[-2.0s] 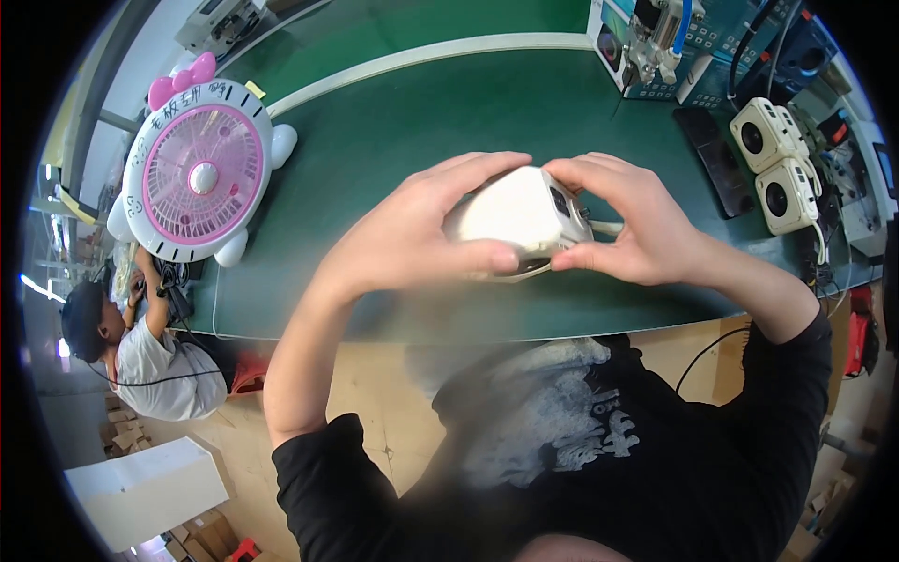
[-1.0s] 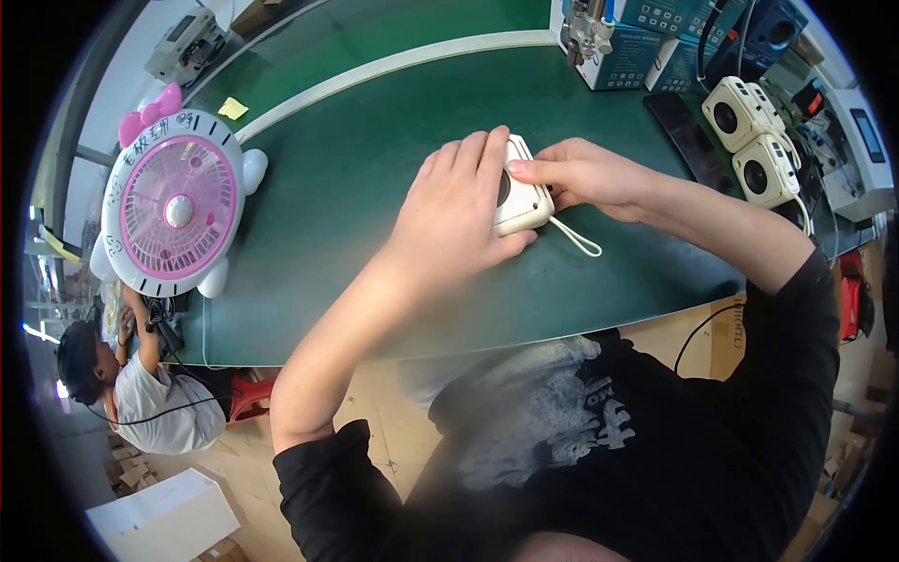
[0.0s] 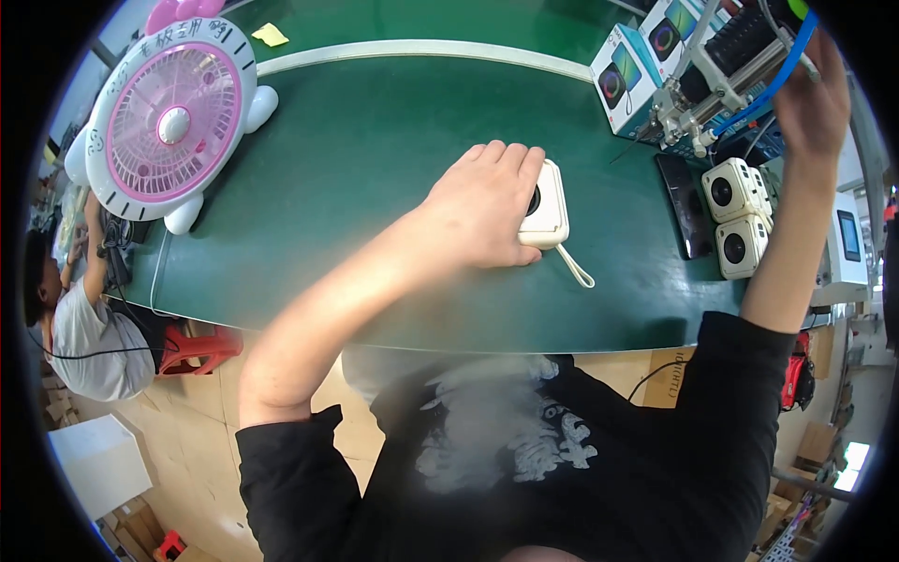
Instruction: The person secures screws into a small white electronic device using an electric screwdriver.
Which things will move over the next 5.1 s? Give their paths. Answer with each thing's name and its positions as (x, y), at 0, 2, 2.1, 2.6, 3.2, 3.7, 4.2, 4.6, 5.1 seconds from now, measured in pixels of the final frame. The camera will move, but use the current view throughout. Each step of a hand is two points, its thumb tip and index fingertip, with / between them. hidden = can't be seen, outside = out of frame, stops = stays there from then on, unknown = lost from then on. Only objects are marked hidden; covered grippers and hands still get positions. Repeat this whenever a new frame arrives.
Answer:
cream portable speaker with strap: (537, 205) (549, 203) (548, 205) (551, 200) (559, 197) (557, 195) (552, 199) stops
black electric screwdriver with blue hose: (723, 67) (624, 40) (639, 51) (760, 138) (607, 173) (663, 204) (762, 138) (723, 162) (708, 169)
left hand: (530, 248)/(537, 154) (537, 248)/(540, 161) (538, 247)/(541, 161) (539, 245)/(544, 157) (543, 245)/(548, 153) (544, 239)/(544, 154) (556, 246)/(570, 142) (527, 234)/(544, 147) (526, 233)/(541, 150)

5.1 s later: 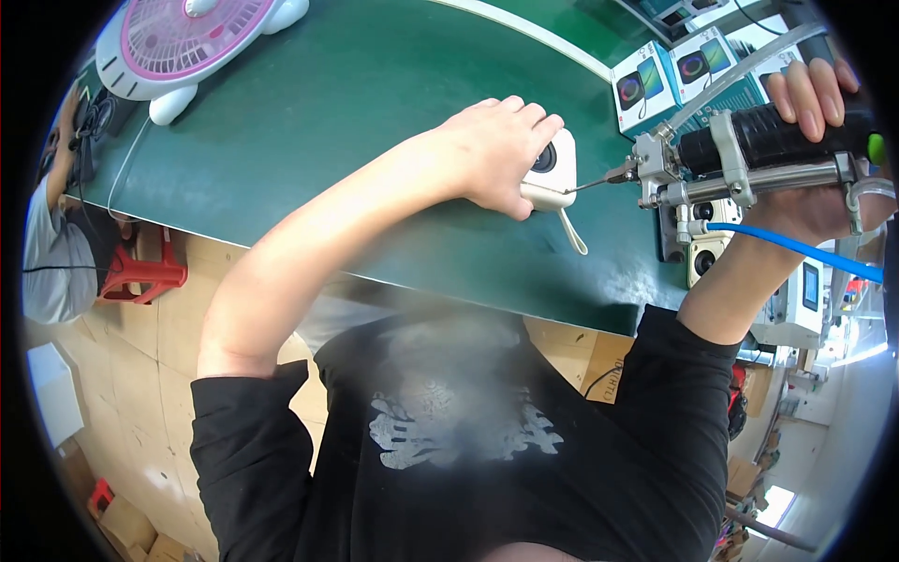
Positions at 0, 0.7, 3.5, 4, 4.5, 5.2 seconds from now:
cream portable speaker with strap: (548, 170) (552, 172) (562, 167) stops
black electric screwdriver with blue hose: (744, 149) (719, 145) hidden hidden hidden (659, 61)
left hand: (517, 197)/(550, 124) (521, 200)/(552, 126) (555, 212)/(549, 115) (557, 211)/(550, 118) (558, 215)/(550, 120) (558, 220)/(554, 127)

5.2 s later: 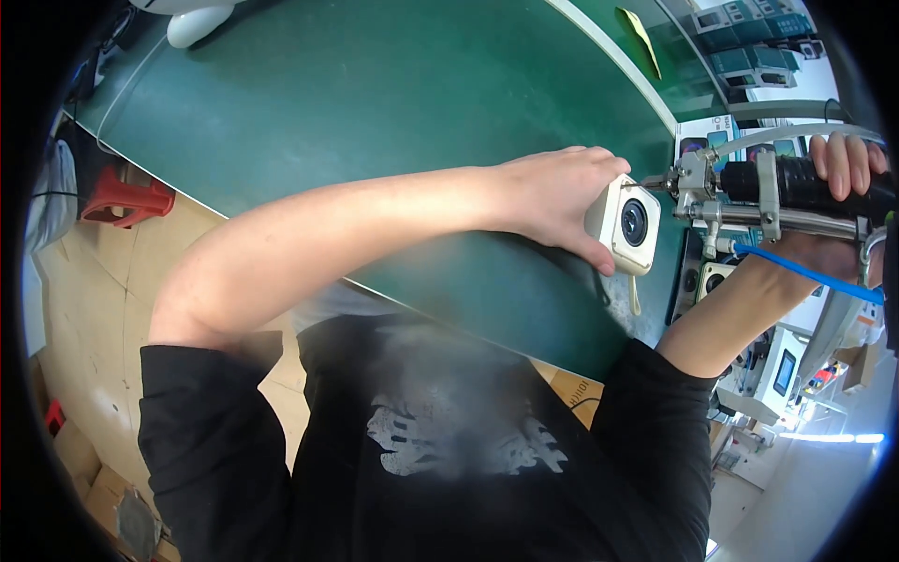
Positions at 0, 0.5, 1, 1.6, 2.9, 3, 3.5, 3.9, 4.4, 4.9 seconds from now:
cream portable speaker with strap: (625, 225) (625, 219) (626, 221) (627, 223) (617, 208) (614, 170) (588, 134) (597, 113) (598, 119) (589, 156)
black electric screwdriver with blue hose: (770, 188) (800, 249) (820, 310) (766, 295) (835, 238) (831, 229) (830, 217) (851, 229) stops

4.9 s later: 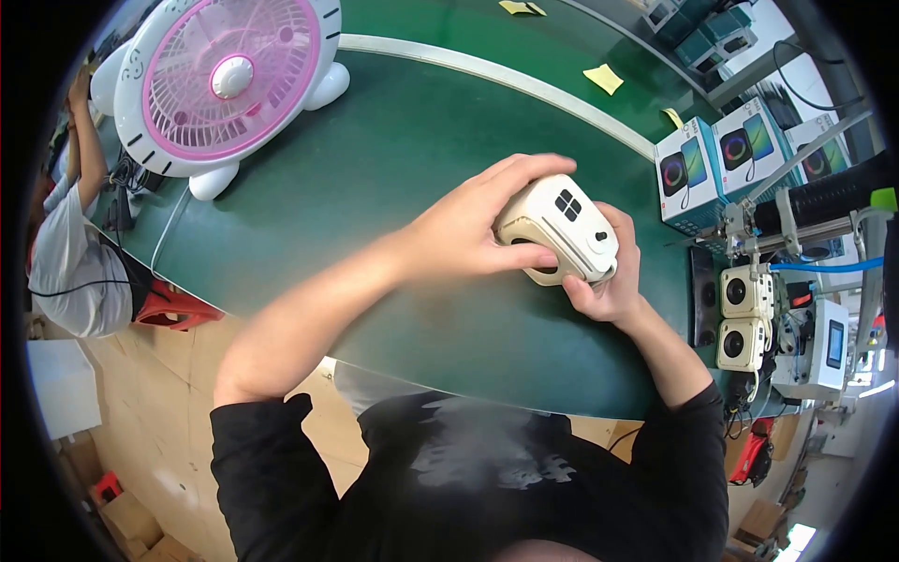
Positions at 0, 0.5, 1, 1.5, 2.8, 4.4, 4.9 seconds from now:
cream portable speaker with strap: (558, 228) (557, 233) (558, 235) (561, 240) (550, 240) stops
left hand: (550, 270)/(565, 155) (534, 264)/(551, 201) (532, 265)/(546, 199) (544, 274)/(555, 214) (521, 278)/(534, 212) stops
right hand: (556, 274)/(587, 200) (552, 280)/(585, 202) (556, 272)/(596, 211) (581, 281)/(595, 224) (578, 248)/(578, 236) unknown

